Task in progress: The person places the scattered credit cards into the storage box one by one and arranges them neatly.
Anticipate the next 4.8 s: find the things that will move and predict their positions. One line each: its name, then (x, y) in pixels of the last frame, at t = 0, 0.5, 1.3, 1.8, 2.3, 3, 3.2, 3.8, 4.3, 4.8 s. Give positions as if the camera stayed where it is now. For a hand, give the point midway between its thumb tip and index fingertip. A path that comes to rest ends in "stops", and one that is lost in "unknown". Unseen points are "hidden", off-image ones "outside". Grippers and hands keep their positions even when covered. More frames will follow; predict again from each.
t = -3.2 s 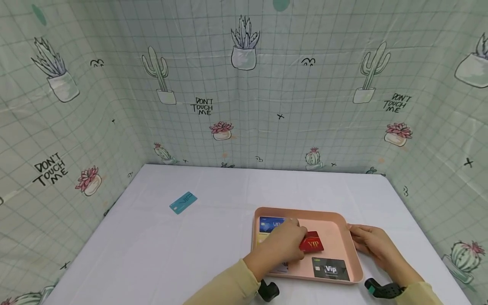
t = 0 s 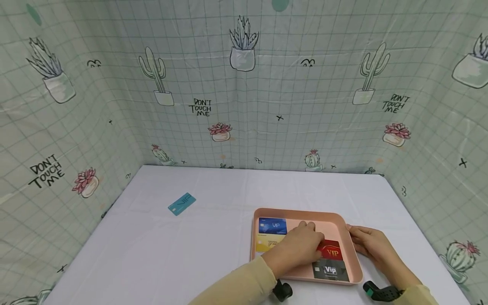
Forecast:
left hand: (323, 246) (315, 237) (300, 221) (288, 212) (272, 206) (258, 203) (253, 203) (240, 205) (233, 205) (224, 205)

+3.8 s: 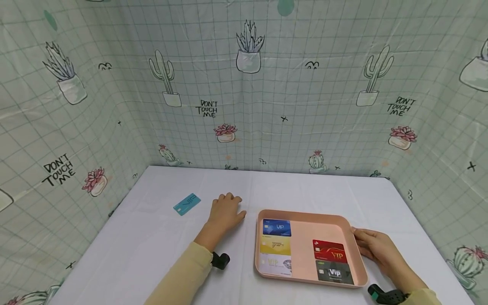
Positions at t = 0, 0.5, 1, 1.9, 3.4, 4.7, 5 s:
left hand: (244, 205) (238, 205) (228, 205) (216, 206) (189, 205) (186, 212) (190, 211)

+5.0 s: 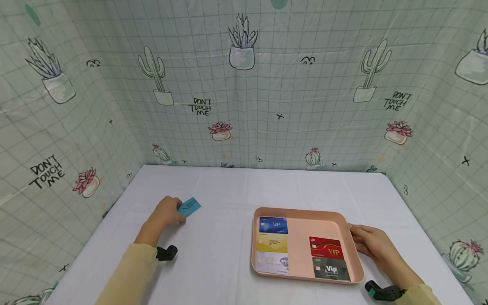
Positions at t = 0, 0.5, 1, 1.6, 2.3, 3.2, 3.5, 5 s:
teal card: (188, 208) (193, 206) (209, 201) (227, 202) (241, 204) (257, 212) (261, 214) (279, 217)
left hand: (186, 211) (191, 208) (206, 203) (224, 203) (238, 206) (253, 213) (258, 215) (274, 217)

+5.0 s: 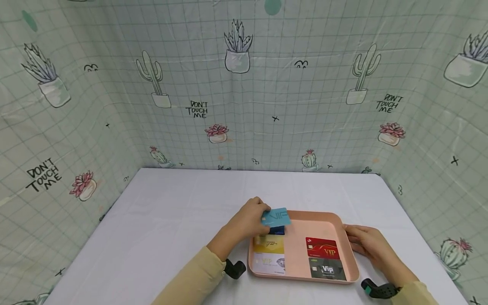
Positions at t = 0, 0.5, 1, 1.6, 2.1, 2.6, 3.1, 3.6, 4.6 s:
teal card: (275, 218) (280, 220) (286, 224) (291, 227) (295, 228) (297, 228) (303, 228) (313, 231) (324, 232)
left hand: (271, 218) (275, 219) (281, 222) (287, 226) (290, 228) (292, 229) (299, 228) (308, 228) (316, 231)

